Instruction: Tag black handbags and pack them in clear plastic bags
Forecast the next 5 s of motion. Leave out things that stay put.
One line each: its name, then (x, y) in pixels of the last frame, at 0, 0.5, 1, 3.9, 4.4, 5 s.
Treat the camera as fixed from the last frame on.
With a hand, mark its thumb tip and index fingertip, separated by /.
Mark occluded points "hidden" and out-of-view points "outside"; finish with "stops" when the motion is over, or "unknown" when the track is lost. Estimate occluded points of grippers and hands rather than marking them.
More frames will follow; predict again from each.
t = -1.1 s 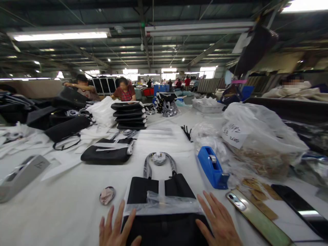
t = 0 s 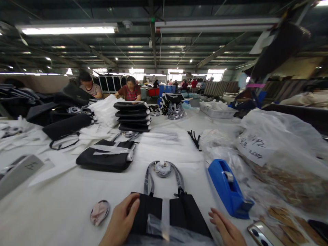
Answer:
black handbag: (167, 226) (169, 216) (177, 213) (168, 221) stops
brown hang tag with string: hidden hidden hidden (320, 243) outside (255, 209)
left hand: (139, 200)/(140, 196) (186, 186)/(184, 186) (188, 177)/(184, 182) unknown
right hand: (213, 215)/(208, 208) (194, 199)/(185, 185) (192, 194)/(187, 196) (314, 245)/outside outside (254, 191)/(250, 191)

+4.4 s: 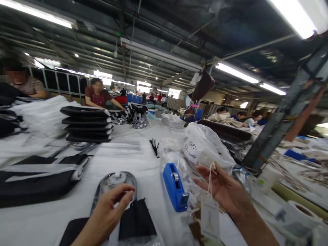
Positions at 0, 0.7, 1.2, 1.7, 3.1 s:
brown hang tag with string: (211, 202) (175, 194) (161, 226) outside outside
left hand: (133, 191)/(134, 189) (154, 223)/(153, 211) outside outside outside
right hand: (215, 164)/(210, 167) (174, 180)/(173, 180) (164, 227)/(153, 215) outside/(134, 243) outside

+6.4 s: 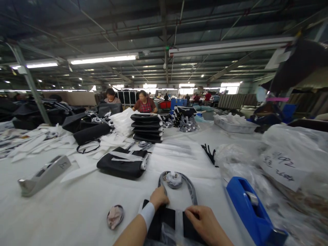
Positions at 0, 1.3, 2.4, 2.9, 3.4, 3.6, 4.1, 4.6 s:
black handbag: (173, 229) (159, 220) (153, 209) stops
right hand: (185, 209)/(193, 224) (163, 191)/(163, 201) (159, 182)/(159, 186) (161, 184)/(160, 188) (163, 186)/(164, 189) (163, 200)/(164, 194) (169, 188)/(167, 190) (161, 187)/(160, 194)

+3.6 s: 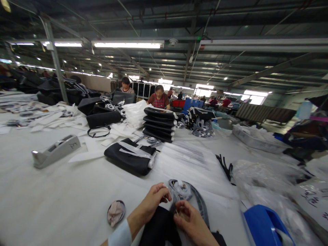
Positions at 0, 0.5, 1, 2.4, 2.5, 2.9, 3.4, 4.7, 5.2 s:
black handbag: (163, 232) (163, 232) (163, 232) (163, 232) (163, 232) (163, 232) (163, 232) outside outside
brown hang tag with string: hidden hidden hidden (150, 226) (154, 224) (159, 238) stops
left hand: (168, 191)/(168, 195) (165, 201)/(168, 193) (174, 204)/(176, 194) (148, 227)/(150, 220) (148, 228)/(151, 222) outside outside outside/(135, 222) outside/(127, 242)
right hand: (174, 216)/(175, 207) (184, 205)/(179, 204) (172, 198)/(170, 205) (173, 198)/(172, 203) (184, 210)/(180, 211) outside outside outside outside

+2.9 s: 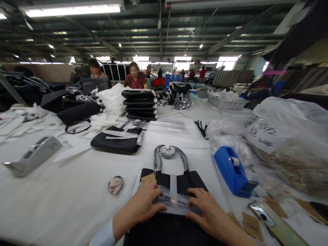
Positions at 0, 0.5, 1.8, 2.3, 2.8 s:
black handbag: (173, 213) (173, 213) (175, 217) (178, 223) (178, 224)
clear plastic wrap strip: (175, 203) (177, 209) (181, 230) stops
left hand: (164, 204)/(163, 199) (165, 200)/(166, 200) (142, 203)/(134, 183) (139, 213)/(131, 197) (143, 218)/(140, 193)
right hand: (187, 214)/(187, 208) (191, 201)/(189, 195) (242, 220)/(231, 207) (225, 232)/(221, 221) (225, 230)/(226, 207)

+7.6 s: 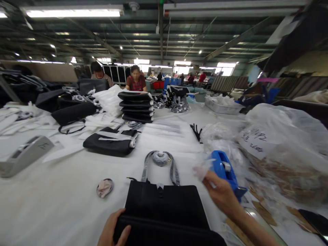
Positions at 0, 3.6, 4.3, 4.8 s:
left hand: (126, 225)/(124, 211) (154, 163)/(158, 160) (160, 146)/(159, 139) (158, 138)/(157, 140)
right hand: (205, 181)/(199, 177) (161, 142)/(161, 150) (178, 144)/(179, 146) (177, 139)/(178, 141)

